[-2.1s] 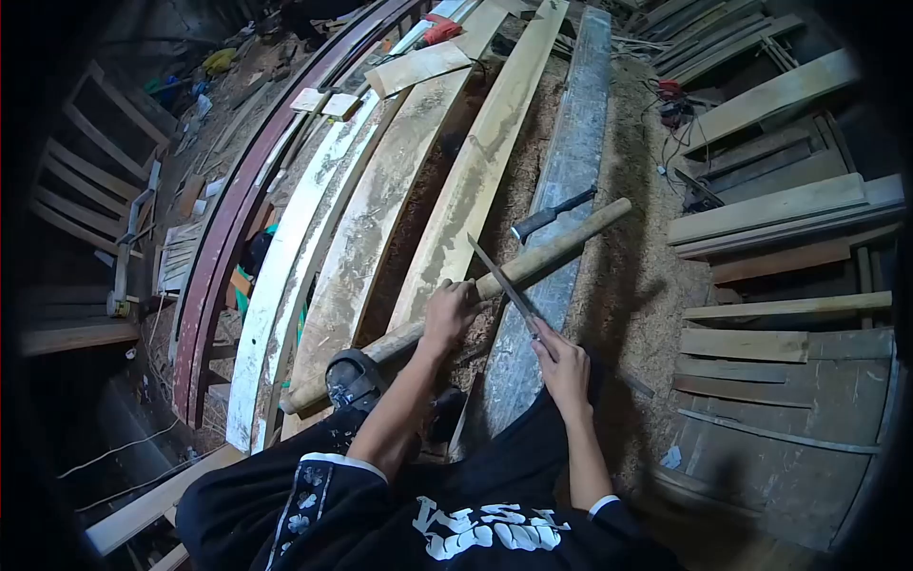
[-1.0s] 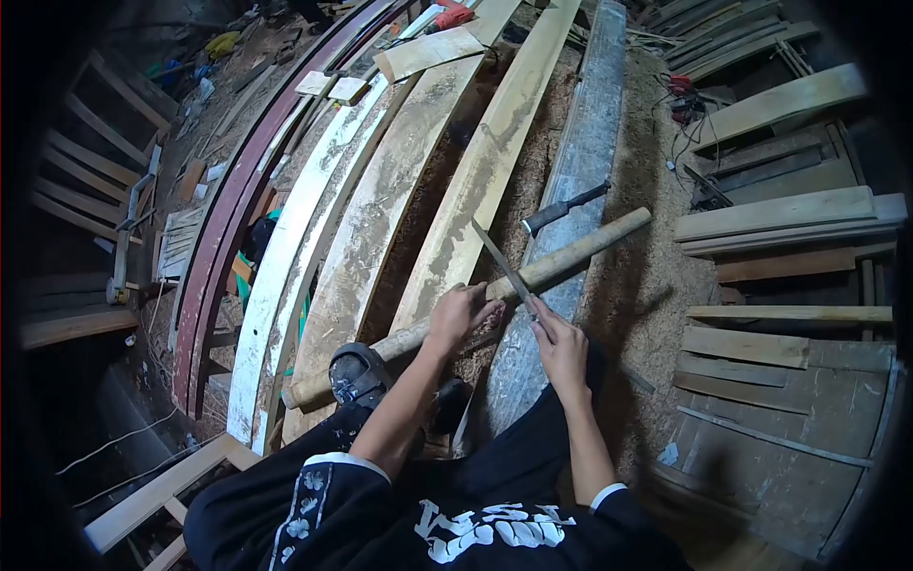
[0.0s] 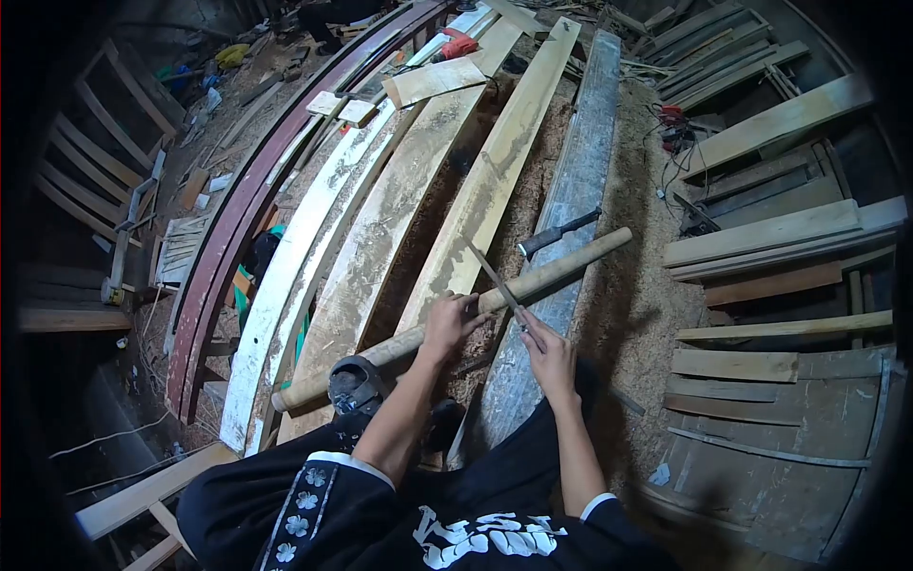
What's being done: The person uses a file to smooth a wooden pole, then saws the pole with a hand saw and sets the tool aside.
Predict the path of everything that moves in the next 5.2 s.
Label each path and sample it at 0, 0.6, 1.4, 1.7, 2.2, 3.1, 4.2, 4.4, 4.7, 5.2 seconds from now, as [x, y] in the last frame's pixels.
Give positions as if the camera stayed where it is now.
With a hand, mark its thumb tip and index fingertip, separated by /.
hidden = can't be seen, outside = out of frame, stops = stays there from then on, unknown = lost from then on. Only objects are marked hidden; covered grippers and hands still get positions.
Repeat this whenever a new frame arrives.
long metal file: [504, 291] [501, 298] [515, 314] [501, 297] [519, 315] [496, 296] [520, 324] [500, 293] stops
right hand: [526, 335]/[526, 311] [523, 345]/[523, 321] [538, 362]/[538, 338] [516, 338]/[517, 313] [534, 364]/[537, 339] [518, 344]/[520, 319] [538, 372]/[540, 349] [522, 341]/[523, 315] [521, 337]/[522, 314] [523, 347]/[523, 321]

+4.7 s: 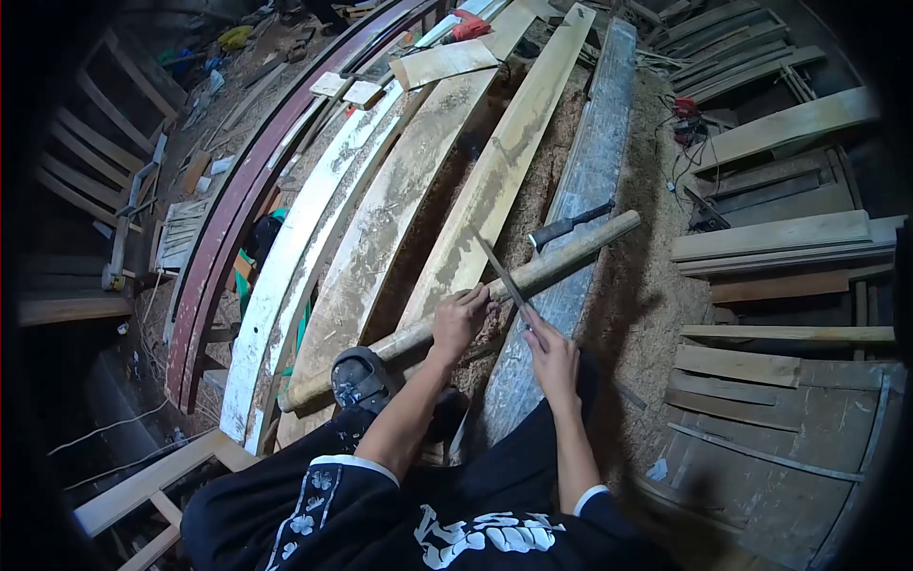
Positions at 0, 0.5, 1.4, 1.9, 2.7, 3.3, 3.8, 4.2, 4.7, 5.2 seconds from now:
round wooden pole: [466, 307] [468, 313] [472, 319] stops
long metal file: [511, 287] [512, 293] [529, 317] [515, 295] [515, 295] [546, 346] [543, 340] [528, 323] [547, 344] [517, 303]
left hand: [492, 306]/[484, 290] [492, 316]/[489, 298] [500, 320]/[493, 296] [503, 323]/[495, 300] stops
right hand: [529, 334]/[531, 310] [531, 344]/[532, 317] [548, 360]/[548, 334] [537, 346]/[538, 322] [536, 348]/[539, 323] [565, 393]/[568, 369] [565, 387]/[566, 366] [548, 366]/[544, 343] [563, 389]/[566, 364] [534, 334]/[533, 312]

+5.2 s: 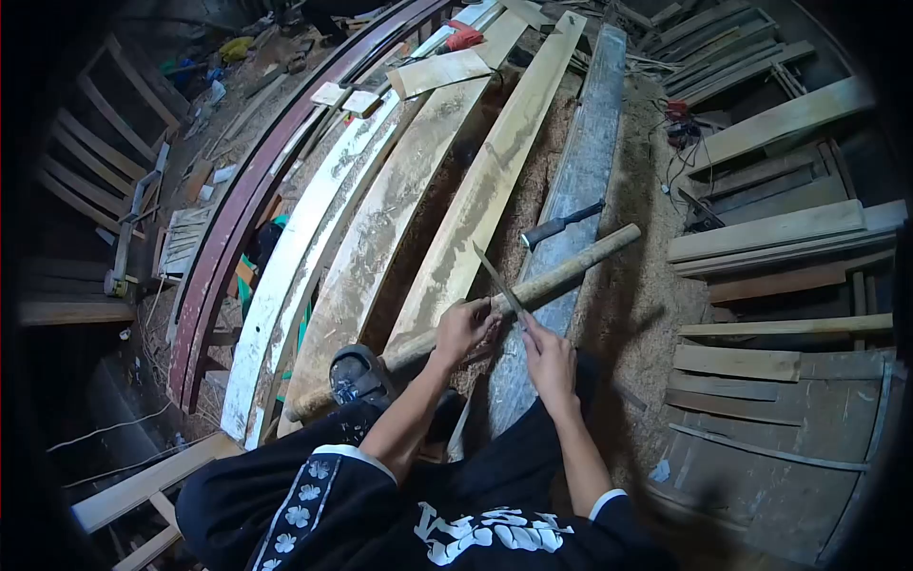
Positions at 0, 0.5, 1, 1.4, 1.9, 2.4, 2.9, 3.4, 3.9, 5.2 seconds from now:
long metal file: [509, 297] [542, 335] [538, 337] [540, 327] [516, 307] [519, 309] [537, 333] [534, 335] [537, 337] [501, 292]
right hand: [527, 327]/[526, 306] [560, 372]/[561, 351] [558, 384]/[561, 350] [569, 357]/[578, 310] [541, 358]/[539, 337] [536, 360]/[542, 333] [558, 375]/[557, 349] [557, 382]/[559, 359] [556, 376]/[557, 355] [523, 338]/[522, 312]

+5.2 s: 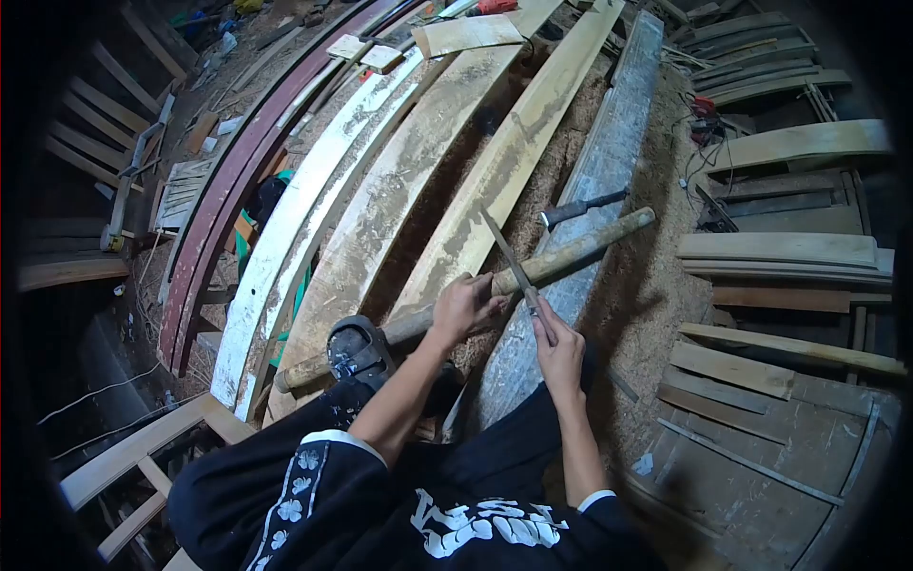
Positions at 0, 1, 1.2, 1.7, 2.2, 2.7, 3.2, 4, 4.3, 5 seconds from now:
long metal file: [519, 274] [514, 269] [514, 266] [533, 281] [523, 284] [523, 284] [524, 284] [531, 299] [538, 299] [515, 265]
right hand: [537, 326]/[538, 298] [526, 313]/[528, 285] [526, 309]/[529, 282] [549, 323]/[551, 299] [538, 334]/[538, 314] [539, 334]/[542, 316] [541, 332]/[542, 311] [548, 348]/[550, 328] [556, 346]/[556, 327] [534, 308]/[534, 293]

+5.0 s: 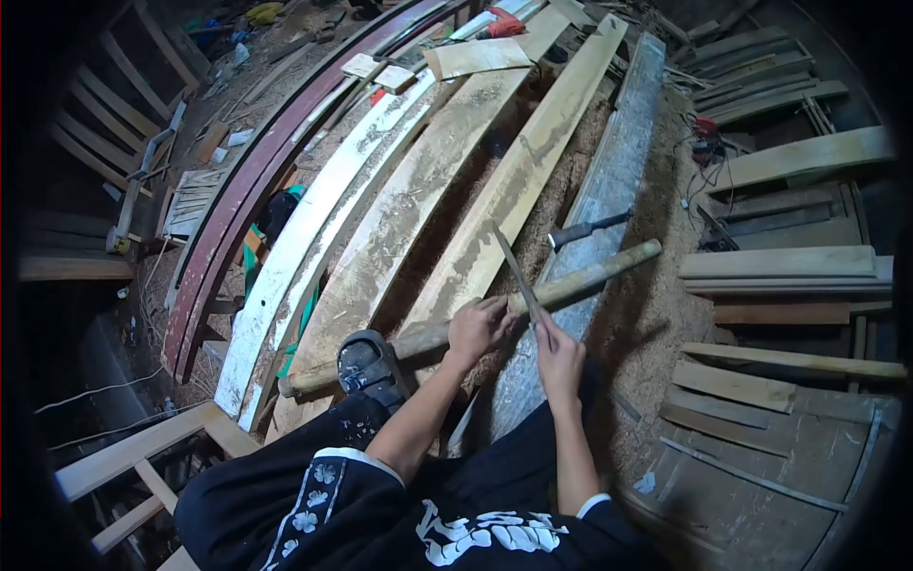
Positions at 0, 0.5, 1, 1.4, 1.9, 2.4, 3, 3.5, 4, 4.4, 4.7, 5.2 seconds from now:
long metal file: [524, 284] [535, 313] [539, 300] [528, 302] [542, 326] [530, 300] [527, 296] [532, 303] [533, 298] [542, 307] [544, 312] [549, 317]
right hand: [541, 325]/[542, 311] [551, 361]/[552, 344] [551, 340]/[551, 328] [546, 348]/[545, 330] [558, 370]/[560, 353] [546, 345]/[547, 328] [540, 347]/[542, 328] [541, 347]/[544, 329] [545, 345]/[549, 328] [556, 355]/[559, 337] [558, 364]/[561, 346] [562, 366]/[564, 347]

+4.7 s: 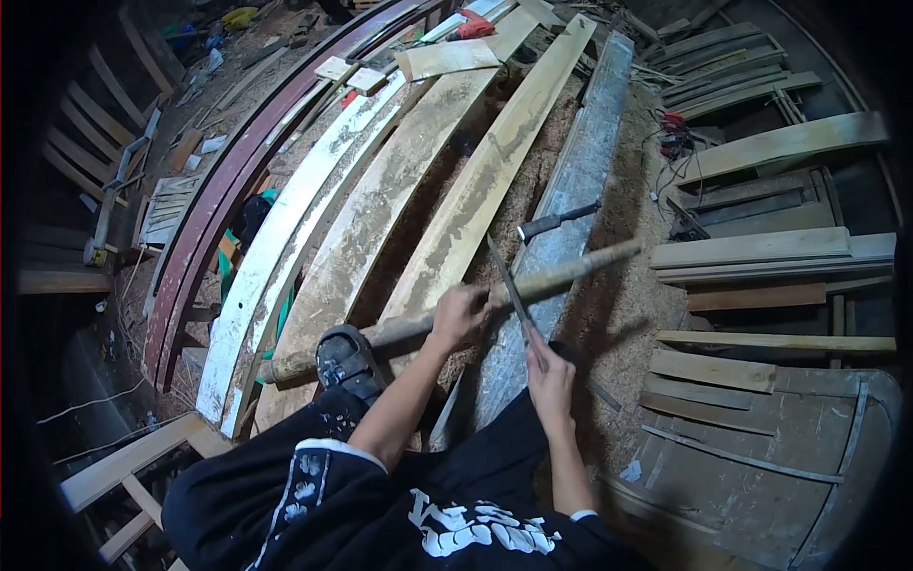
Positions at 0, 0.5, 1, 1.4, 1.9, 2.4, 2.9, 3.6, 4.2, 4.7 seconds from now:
round wooden pole: [456, 311] [459, 312] [462, 314] [463, 316] [466, 314] [466, 314] [465, 315] [480, 311] [479, 309] [472, 311]
long metal file: [516, 300] [521, 304] [518, 292] [508, 280] [516, 289] [527, 312] [518, 291] [532, 316] [523, 296] [523, 303]
right hand: [533, 350]/[535, 333] [538, 352]/[538, 333] [530, 331]/[533, 314] [521, 324]/[523, 306] [533, 328]/[536, 311] [547, 353]/[548, 333] [536, 329]/[535, 310] [544, 367]/[546, 348] [536, 338]/[538, 319] [541, 348]/[543, 329]

